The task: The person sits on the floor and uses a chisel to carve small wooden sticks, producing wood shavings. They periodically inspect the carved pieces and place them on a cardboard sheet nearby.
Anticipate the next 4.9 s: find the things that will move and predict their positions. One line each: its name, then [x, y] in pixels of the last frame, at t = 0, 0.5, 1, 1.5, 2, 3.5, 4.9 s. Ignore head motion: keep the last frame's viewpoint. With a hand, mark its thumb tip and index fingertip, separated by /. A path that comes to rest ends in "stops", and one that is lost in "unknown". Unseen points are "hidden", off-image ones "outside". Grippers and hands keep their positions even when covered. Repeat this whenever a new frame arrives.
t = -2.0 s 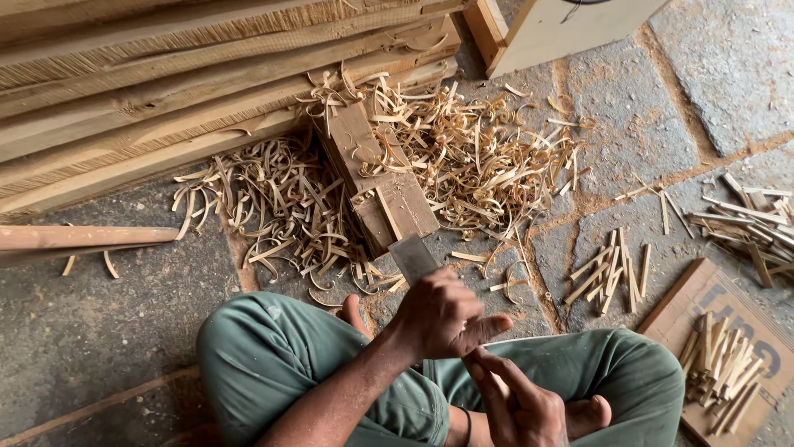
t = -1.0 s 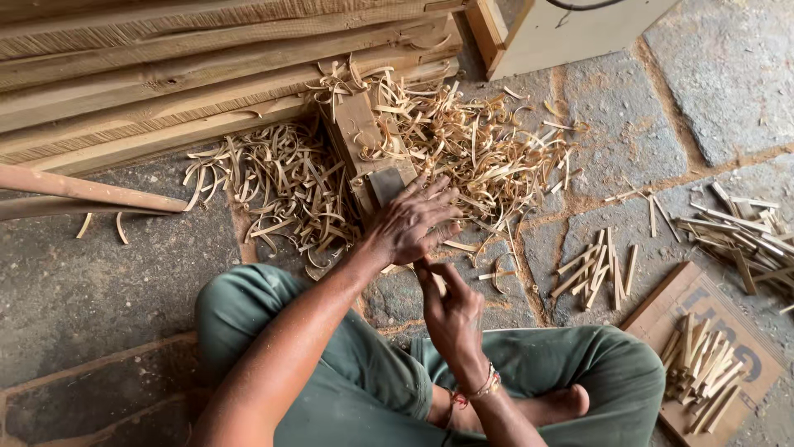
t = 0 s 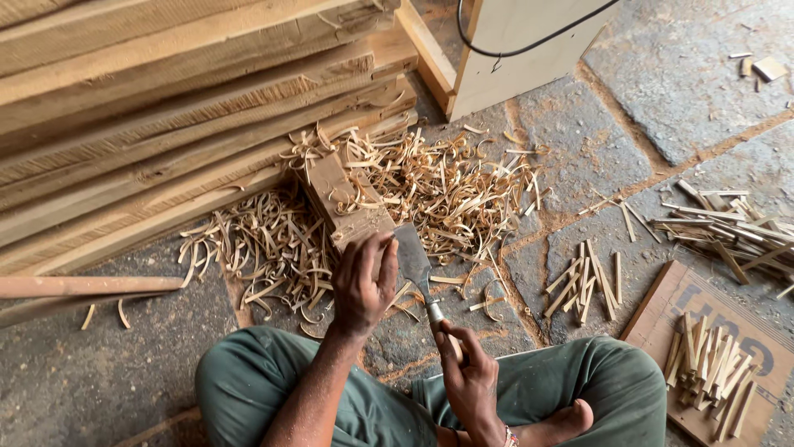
wide chisel with wooden handle: [428, 298] [428, 296] [431, 295] [432, 338] [429, 345] [428, 338] [397, 278]
small wooden stick: [378, 243] [355, 234] [366, 247] [364, 245] [364, 245] [364, 245] hidden
left hand: [393, 247]/[387, 236] [365, 241]/[368, 253] [365, 236]/[361, 239] [453, 327]/[446, 315] [464, 337]/[455, 316] [470, 347]/[457, 325] [417, 247]/[411, 217]
right hand: [442, 339]/[443, 328] [443, 340]/[443, 330] [449, 342]/[449, 328] [463, 388]/[462, 362] [460, 396]/[458, 376] [460, 390]/[457, 371] [411, 298]/[412, 294]

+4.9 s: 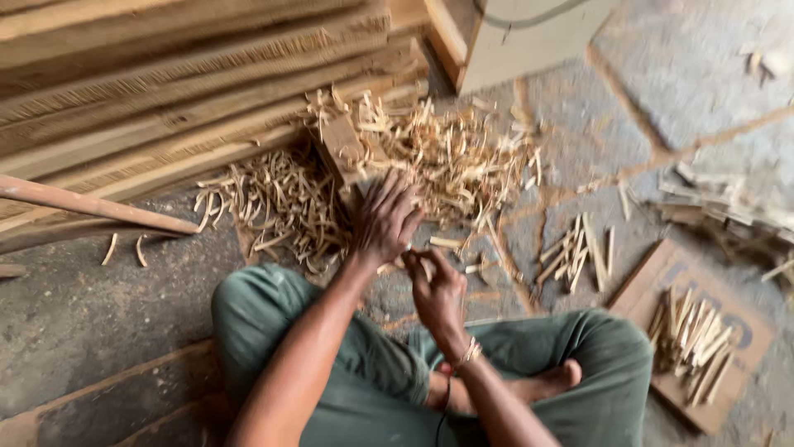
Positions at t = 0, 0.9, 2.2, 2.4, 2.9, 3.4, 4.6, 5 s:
wide chisel with wooden handle: [399, 238] [422, 246] [428, 268] [422, 289] [414, 281] [420, 249] [445, 239] [434, 244]
small wooden stick: hidden [380, 193] [368, 198] [368, 198] [368, 198] [368, 198] [370, 195] [402, 239]
left hand: [420, 209]/[416, 183] [391, 195]/[386, 186] [415, 214]/[416, 216] [462, 278]/[445, 275] [456, 278]/[454, 250] [451, 241]/[459, 223] [373, 199]/[368, 202] [405, 228]/[407, 222]
right hand: [412, 256]/[412, 254] [435, 280]/[436, 273] [454, 313]/[453, 296] [448, 328]/[445, 310] [436, 320]/[433, 314] [446, 286]/[442, 274] [442, 271]/[458, 257] [450, 284]/[470, 276]

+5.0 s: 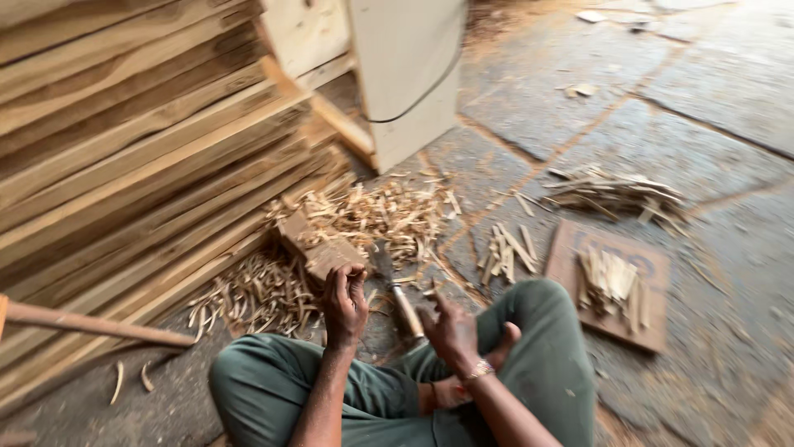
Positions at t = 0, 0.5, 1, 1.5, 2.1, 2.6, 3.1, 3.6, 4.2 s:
small wooden stick: [352, 273] [437, 282] [471, 245] [568, 266] [583, 256] [594, 270] [583, 257] [568, 256] [590, 262]
small bunch of wooden sticks: hidden hidden hidden [621, 309] [598, 283] [582, 287] [573, 282] [603, 282] [598, 283]
left hand: [358, 270]/[359, 266] [442, 286]/[437, 278] [476, 262]/[472, 264] [573, 278]/[556, 283] [579, 269]/[568, 274] [579, 285]/[584, 275] [573, 283]/[575, 271] [558, 275]/[563, 264] [573, 280]/[578, 269]
right hand: [419, 310]/[433, 299] [715, 313]/[735, 309] [644, 301]/[651, 298] [631, 304]/[636, 305] [605, 288]/[610, 283] [585, 294]/[582, 280] [574, 298]/[573, 284] [602, 291]/[597, 286] [598, 292]/[591, 289]

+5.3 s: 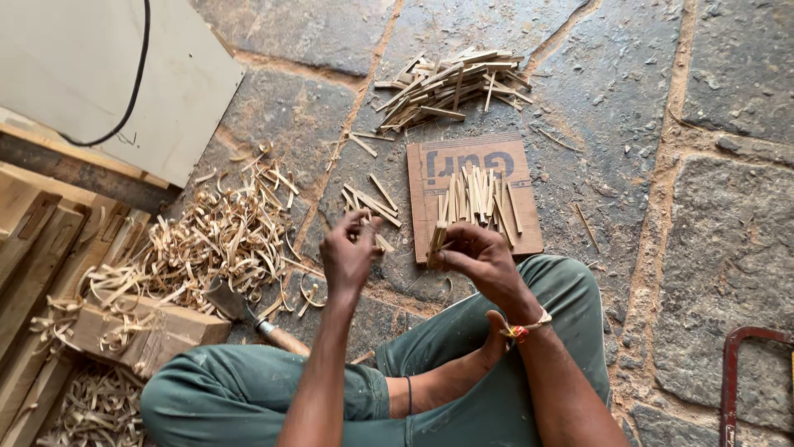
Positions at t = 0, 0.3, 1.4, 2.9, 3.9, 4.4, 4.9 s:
wide chisel with wooden handle: [256, 322] [256, 322] [256, 322] [291, 308] [280, 357] [291, 349] [286, 352]
small bunch of wooden sticks: [438, 242] [431, 257] [389, 290] [182, 432] stops
small wooden stick: hidden hidden [325, 388] [168, 355] outside stops
left hand: [376, 224]/[369, 213] [425, 261]/[429, 247] [333, 319]/[336, 304] [206, 330]/[203, 341] [272, 314]/[273, 319] [217, 335]/[236, 333] [222, 354]/[230, 342]
right hand: [442, 256]/[436, 245] [432, 264]/[428, 248] [400, 294]/[385, 289] [324, 343]/[320, 314] [313, 377]/[297, 356] [330, 371]/[320, 350] [321, 370]/[310, 356]

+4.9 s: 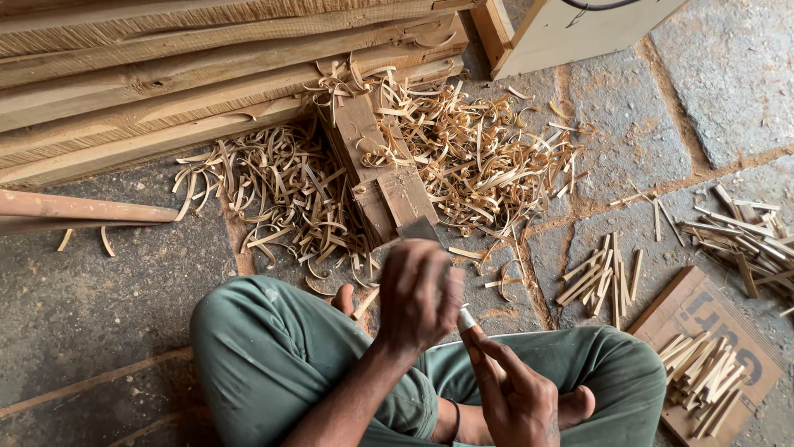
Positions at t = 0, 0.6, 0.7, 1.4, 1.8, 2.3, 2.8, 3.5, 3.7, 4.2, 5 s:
wide chisel with wooden handle: [457, 305] [454, 315] [453, 316] [424, 254] [420, 246] [430, 247] [441, 299] [421, 249] [423, 247] [464, 251] [452, 246]
small wooden stick: [408, 200] [408, 200] [408, 200] [408, 200] [378, 193] [389, 203] [389, 203] [389, 203] [391, 195] [394, 179] [476, 245]
left hand: [454, 272]/[445, 259] [498, 303]/[471, 302] [504, 314]/[485, 285] [472, 239]/[472, 181] [382, 182]/[367, 183] [320, 159]/[315, 152] [483, 293]/[470, 250] [449, 217]/[451, 193] [420, 195]/[410, 173] [404, 183]/[390, 158] [446, 237]/[444, 227]
right hand: [480, 356]/[480, 335] [484, 371]/[482, 345] [479, 369]/[480, 349] [441, 294]/[439, 287] [435, 286]/[433, 275] [447, 293]/[441, 278] [463, 344]/[460, 332] [436, 274]/[436, 271] [430, 271]/[428, 261] [470, 291]/[471, 276] [456, 285]/[456, 271]

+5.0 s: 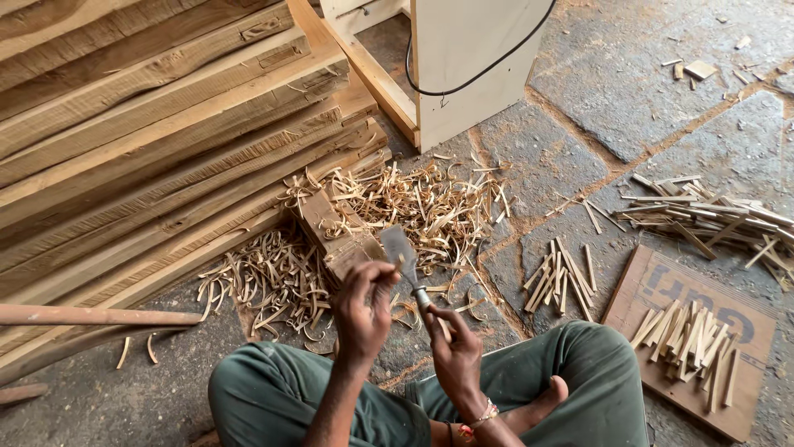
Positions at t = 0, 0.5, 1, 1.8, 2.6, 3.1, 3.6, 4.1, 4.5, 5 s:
wide chisel with wooden handle: [416, 286] [399, 298] [383, 300] [408, 291] [411, 291] [410, 288] [405, 292] stops
small wooden stick: [393, 266] [405, 297] [513, 260] hidden hidden hidden hidden hidden hidden hidden
small wooden stick: hidden hidden [363, 342] [377, 319] [347, 317] [345, 318] [345, 317] [400, 338] [391, 331] [394, 327]
left hand: [392, 274]/[391, 267] [407, 292]/[403, 281] [504, 282]/[497, 285] [369, 338]/[356, 333] [362, 338]/[360, 328] [358, 344]/[347, 320] [366, 340]/[348, 313] [407, 349]/[398, 337] [400, 341]/[390, 340] [403, 337]/[392, 342]
right hand: [433, 320]/[430, 308] [415, 328]/[411, 322] [399, 338]/[400, 330] [421, 322]/[419, 315] stops

